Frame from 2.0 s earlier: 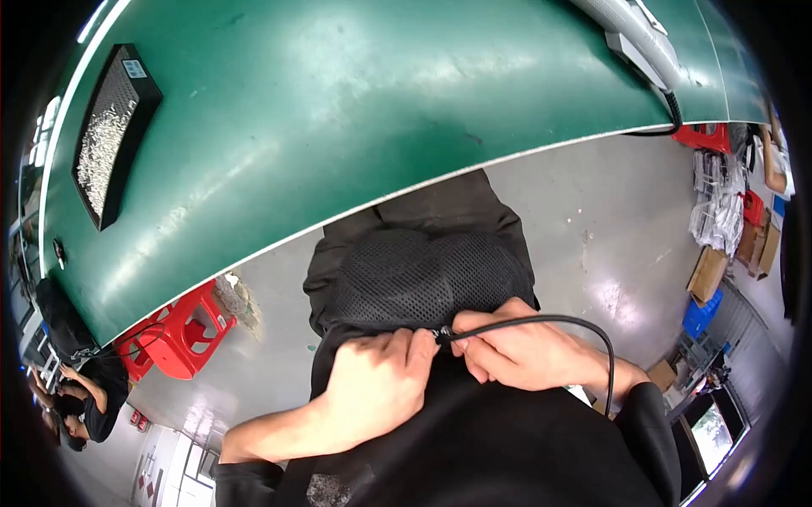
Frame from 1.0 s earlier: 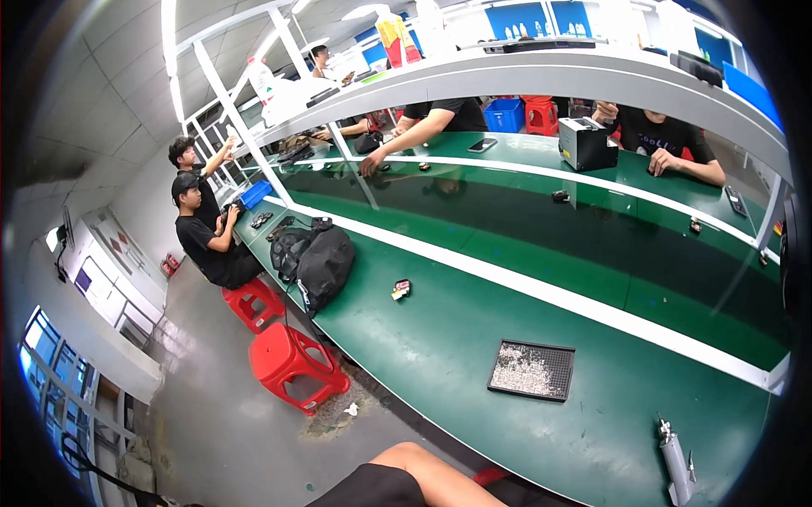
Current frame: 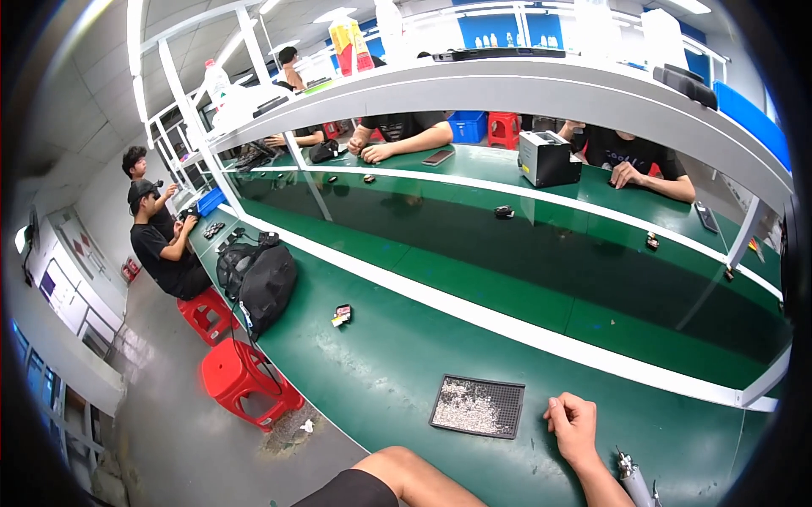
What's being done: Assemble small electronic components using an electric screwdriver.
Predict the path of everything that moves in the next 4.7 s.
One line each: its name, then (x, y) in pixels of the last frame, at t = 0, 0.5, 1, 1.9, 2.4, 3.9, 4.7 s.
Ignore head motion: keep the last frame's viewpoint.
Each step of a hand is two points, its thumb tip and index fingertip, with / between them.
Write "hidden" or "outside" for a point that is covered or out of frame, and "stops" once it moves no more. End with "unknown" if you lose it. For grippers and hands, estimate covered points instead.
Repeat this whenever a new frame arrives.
right hand: (552, 401)/(550, 419) (535, 422)/(546, 431) (531, 427)/(545, 434) (530, 426)/(544, 433) unknown

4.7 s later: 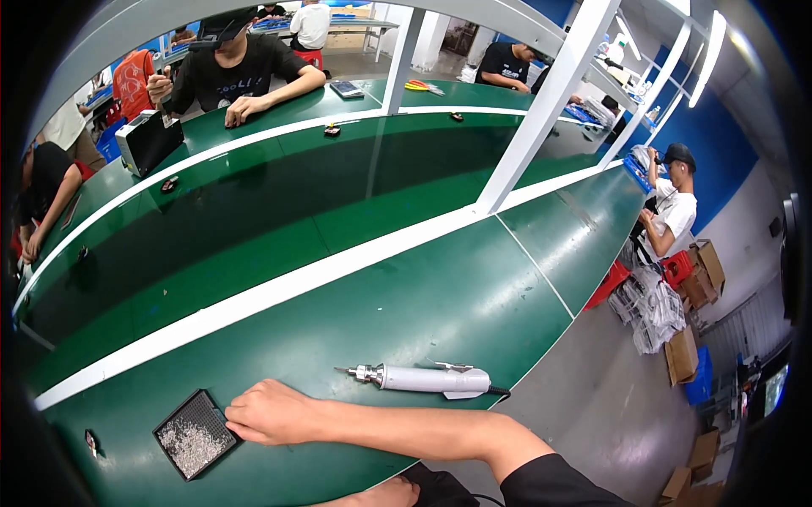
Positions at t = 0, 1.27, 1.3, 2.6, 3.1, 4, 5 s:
silver electric screwdriver: (428, 379) (428, 379) (428, 379) (436, 375) (536, 500) (418, 277) hidden
right hand: (237, 423)/(254, 418) (248, 376)/(267, 382) (247, 376)/(266, 382) (430, 458)/(425, 473) outside/(456, 470) (430, 249)/(410, 254) unknown

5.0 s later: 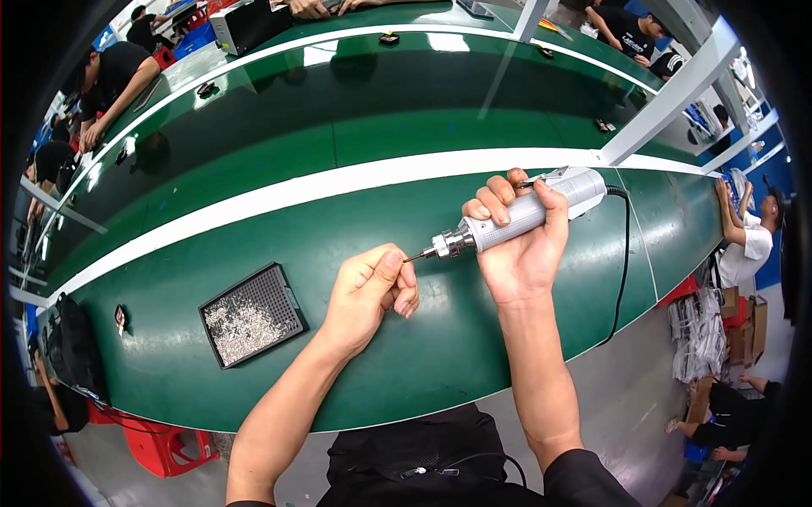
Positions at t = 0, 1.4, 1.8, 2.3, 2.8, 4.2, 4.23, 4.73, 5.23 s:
silver electric screwdriver: hidden (565, 282) (572, 291) (613, 308) (612, 320) (611, 329) (606, 332) (509, 411) (474, 413)
small black electronic component: (605, 125) (605, 125) (605, 125) (605, 125) (584, 122) (524, 300) (501, 313) (414, 378) (431, 374)
tiny silver screw: (405, 260) (450, 305) (461, 313) (511, 325) (522, 333) (521, 356) (514, 358) (408, 449) hidden
left hand: (395, 246)/(406, 282) (403, 263)/(432, 275) (419, 269)/(411, 288) (512, 241)/(510, 237) (563, 135)/(569, 119) (478, 305)/(504, 269) (456, 327)/(479, 291) (397, 379)/(412, 355) (410, 384)/(420, 360)

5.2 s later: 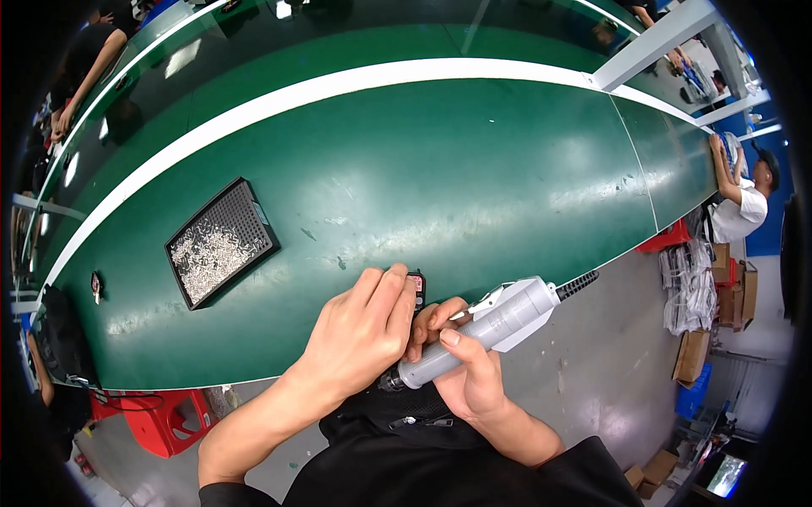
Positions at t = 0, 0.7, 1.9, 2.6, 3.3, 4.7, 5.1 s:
silver electric screwdriver: (472, 338) (501, 334) (498, 234) (515, 238) (555, 237) stops
small black electronic component: (416, 292) (414, 293) (417, 295) (408, 294) (130, 327) (83, 321) (83, 321)
left hand: (394, 310)/(403, 280) (397, 321)/(398, 288) (399, 316)/(399, 295) (389, 334)/(399, 291) (170, 348)/(132, 331) (189, 252)/(185, 254) (186, 251)/(180, 254)
right hand: (446, 337)/(438, 327) (472, 351)/(460, 343) (493, 248)/(492, 244) (446, 277)/(443, 260) (557, 215)/(549, 213) (562, 223)/(549, 221) (557, 225)/(546, 224)

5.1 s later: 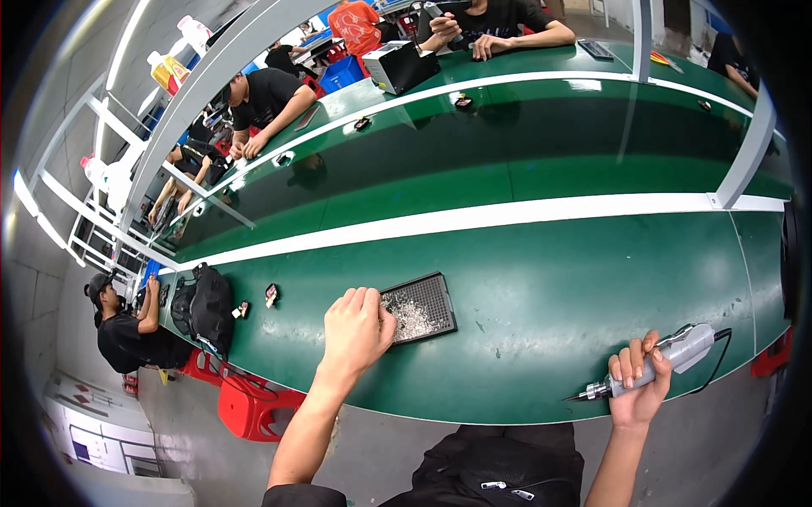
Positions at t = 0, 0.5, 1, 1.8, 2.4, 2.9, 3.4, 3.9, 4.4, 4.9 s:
silver electric screwdriver: (653, 364) (656, 363) (654, 364) (653, 364) (655, 370) (666, 404) (665, 420) (662, 418) (662, 408) (658, 411)
tiny silver screw: hidden hidden hidden (480, 312) (525, 368) (559, 413) (564, 418) (570, 426) (565, 417) (567, 426)
left hand: (380, 306)/(375, 307) (405, 306)/(403, 301) (414, 321)/(413, 336) (480, 316)/(476, 312) (556, 347)/(562, 350) (554, 405)/(561, 420) (559, 413)/(566, 427) (564, 421)/(562, 426) (507, 382)/(515, 366) (471, 351)/(475, 337)
right hand: (659, 351)/(651, 349) (661, 350)/(653, 349) (661, 350)/(652, 347) (660, 348)/(651, 346) (667, 355)/(659, 351) (690, 389)/(684, 384) (693, 408)/(688, 398) (686, 407)/(682, 397) (686, 390)/(681, 384) (675, 390)/(669, 389)

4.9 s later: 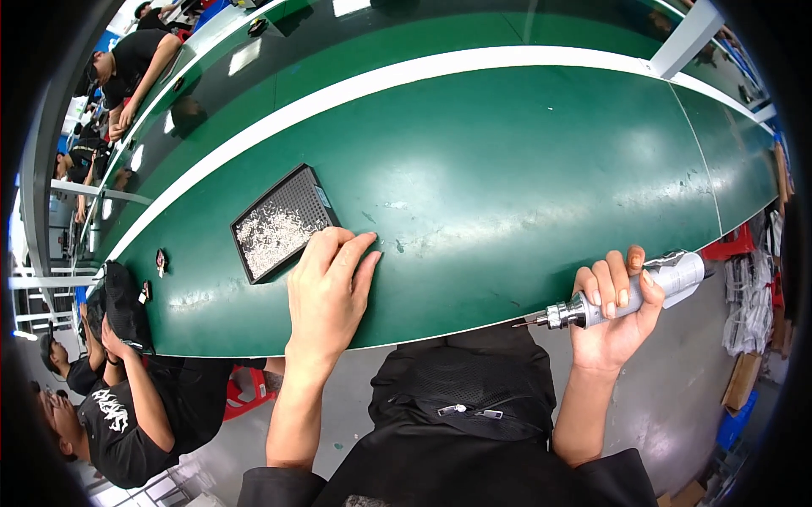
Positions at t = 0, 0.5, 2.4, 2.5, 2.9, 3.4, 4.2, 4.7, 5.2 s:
silver electric screwdriver: (631, 294) (624, 296) (649, 228) (648, 226) (653, 230) (647, 238) (635, 243) stops
left hand: (367, 253)/(365, 235) (373, 246)/(375, 238) (266, 253)/(264, 245) (266, 253)/(264, 244) (276, 250)/(270, 239) (281, 247)/(270, 250) (277, 253)/(268, 254) (265, 256)/(255, 260) (265, 255)/(257, 259)
right hand: (647, 267)/(638, 265) (640, 271)/(631, 268) (622, 222)/(610, 221) (623, 222)/(610, 221) (627, 231)/(614, 226) stops

